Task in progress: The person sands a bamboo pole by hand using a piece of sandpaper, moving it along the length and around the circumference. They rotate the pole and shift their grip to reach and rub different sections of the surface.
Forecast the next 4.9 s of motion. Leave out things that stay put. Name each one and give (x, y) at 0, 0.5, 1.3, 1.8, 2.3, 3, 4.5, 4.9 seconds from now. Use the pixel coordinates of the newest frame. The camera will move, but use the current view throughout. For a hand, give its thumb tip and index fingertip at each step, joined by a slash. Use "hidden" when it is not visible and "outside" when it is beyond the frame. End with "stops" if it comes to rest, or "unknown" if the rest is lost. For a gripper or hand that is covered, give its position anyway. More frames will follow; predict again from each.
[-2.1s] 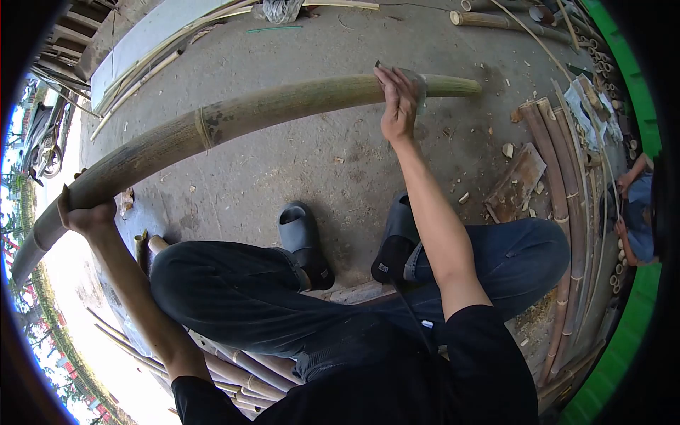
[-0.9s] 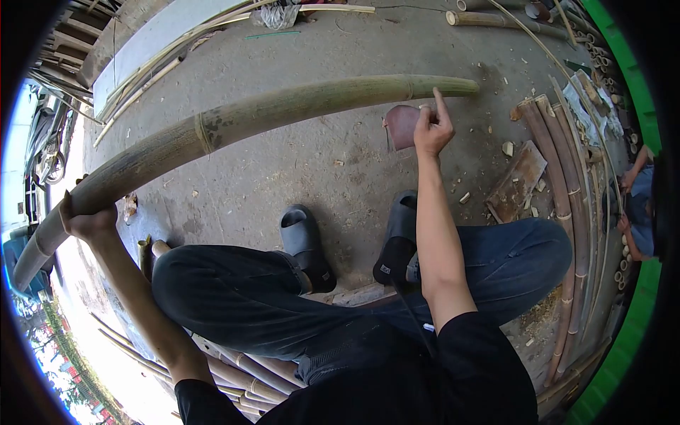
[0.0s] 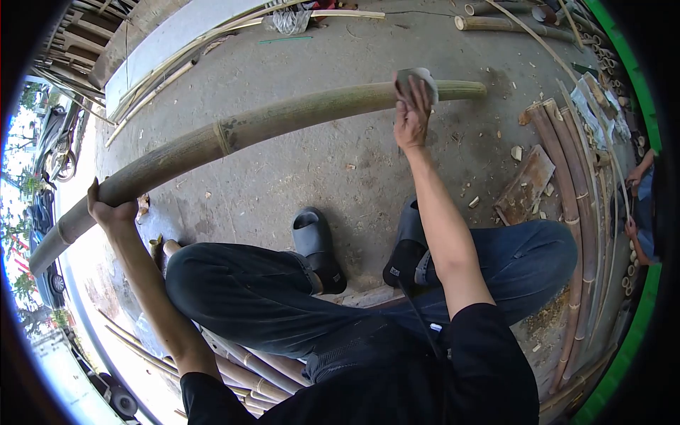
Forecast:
long green bamboo pole: (228, 136) (228, 129) (229, 113) (230, 120) (230, 118) (234, 135) (236, 127) (239, 126)
piece of sandpaper: (416, 86) (424, 87) (441, 95) (427, 90) (444, 92) (439, 111) (449, 86) (447, 92)
left hand: (94, 180)/(102, 175) (83, 182)/(94, 171) (76, 172)/(90, 162) (78, 179)/(89, 166) (62, 198)/(76, 162) (84, 182)/(96, 167) (83, 190)/(95, 168) (83, 194)/(91, 165)
right hand: (402, 102)/(398, 83) (418, 101)/(415, 86) (433, 96)/(427, 82) (415, 105)/(412, 87) (432, 99)/(425, 83) (425, 121)/(419, 99) (428, 89)/(420, 76) (429, 93)/(423, 80)

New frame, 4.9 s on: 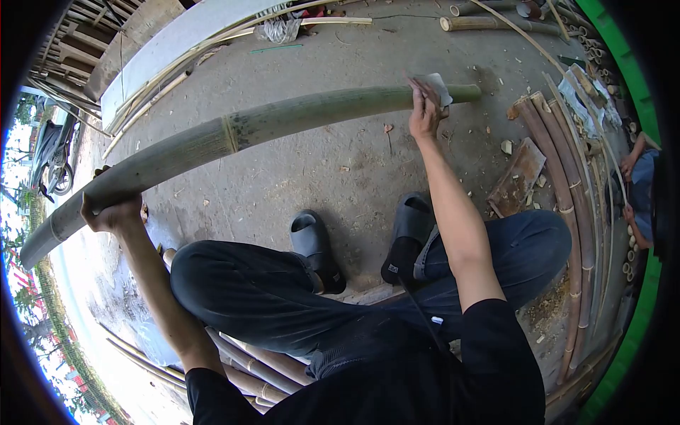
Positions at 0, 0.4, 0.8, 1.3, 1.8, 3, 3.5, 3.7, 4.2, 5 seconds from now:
long green bamboo pole: (236, 132) (246, 128) (251, 133) (246, 137) (241, 141) (238, 143) (242, 141) (242, 144) (214, 153) (228, 149)
piece of sandpaper: (433, 90) (424, 89) (433, 102) (442, 108) (449, 109) hidden (289, 110) (174, 150) (207, 146) (242, 134)
left hand: (86, 199)/(93, 171) (79, 210)/(87, 175) (71, 198)/(83, 184) (74, 210)/(82, 187) (78, 199)/(87, 188) (76, 206)/(88, 185) (75, 202)/(87, 184) (78, 201)/(91, 187) (80, 193)/(92, 185) (87, 189)/(99, 182)
right hand: (416, 93)/(410, 81) (414, 90)/(406, 80) (425, 105)/(415, 88) (425, 102)/(420, 92) (432, 99)/(422, 88) (374, 92)/(379, 100) (246, 133)/(246, 131) (152, 212)/(142, 178) (214, 172)/(196, 145) (225, 195)/(214, 143)

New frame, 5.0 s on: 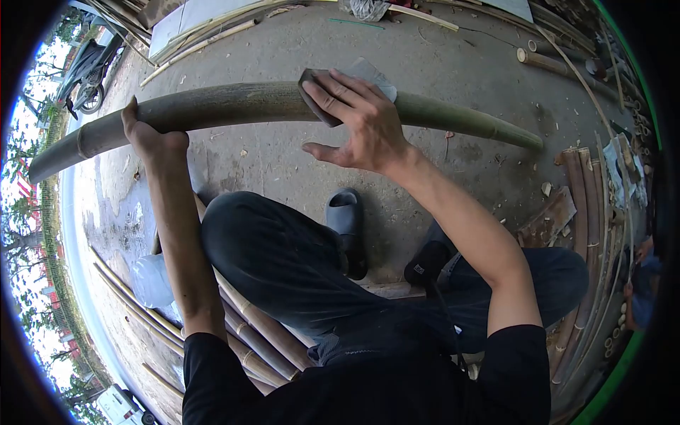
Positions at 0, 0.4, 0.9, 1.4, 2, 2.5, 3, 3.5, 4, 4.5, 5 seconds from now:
long green bamboo pole: (308, 102) (338, 100) (326, 100) (307, 93) (303, 93) (307, 100) (323, 100) (343, 99) (347, 103) stops
piece of sandpaper: (346, 90) (371, 95) (350, 95) (330, 89) (292, 86) (297, 87) (338, 88) (375, 96) (385, 105) (386, 101) (390, 105)
left hand: (131, 97)/(146, 95) (135, 99)/(147, 99) (138, 97)/(150, 97) (128, 92)/(142, 86) (127, 95)/(142, 88) (121, 107)/(142, 96) (118, 105)/(142, 97) (121, 102)/(142, 89) (131, 105)/(149, 97) stops
right hand: (305, 147)/(310, 88) (346, 121)/(334, 97) (328, 120)/(314, 94) (319, 129)/(298, 111) (273, 127)/(265, 102) (282, 102)/(281, 83) (299, 115)/(291, 85) (349, 119)/(337, 88) (361, 125)/(351, 98) stops

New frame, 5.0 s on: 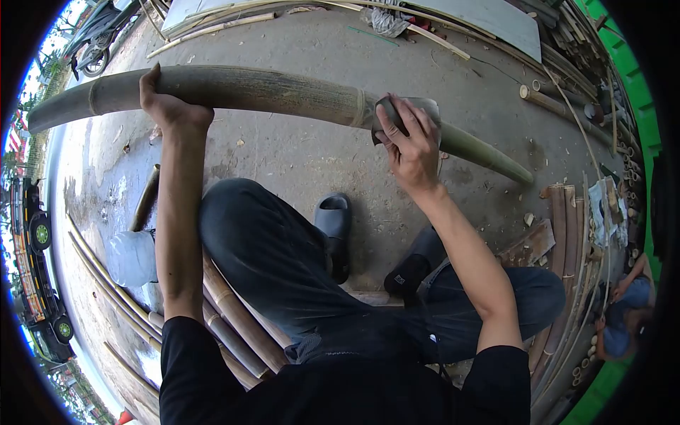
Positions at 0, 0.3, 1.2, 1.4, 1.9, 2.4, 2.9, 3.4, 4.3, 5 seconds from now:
long green bamboo pole: (365, 109) (358, 108) (369, 108) (374, 108) (406, 101) (388, 102) (405, 102) (409, 105) (442, 129) (416, 124)
piece of sandpaper: (407, 119) (389, 114) (368, 94) (398, 109) (430, 112) (377, 92) (397, 94) (410, 100) (445, 157) (376, 101)
left hand: (155, 68)/(168, 64) (152, 64)/(168, 59) (141, 80)/(171, 52) (139, 89)/(172, 54) (152, 36)/(162, 37) (187, 78)/(204, 61) (179, 78)/(203, 50) (181, 80)/(201, 55) (190, 52)/(220, 31) (219, 50)/(227, 54)
right hand: (378, 134)/(376, 107) (358, 129)/(357, 100) (344, 95)/(339, 79) (385, 128)/(380, 90) (410, 131)/(421, 89) (349, 93)/(349, 72) (379, 79)/(371, 75) (378, 73)/(376, 94) (444, 116)/(432, 125) (355, 105)/(364, 81)

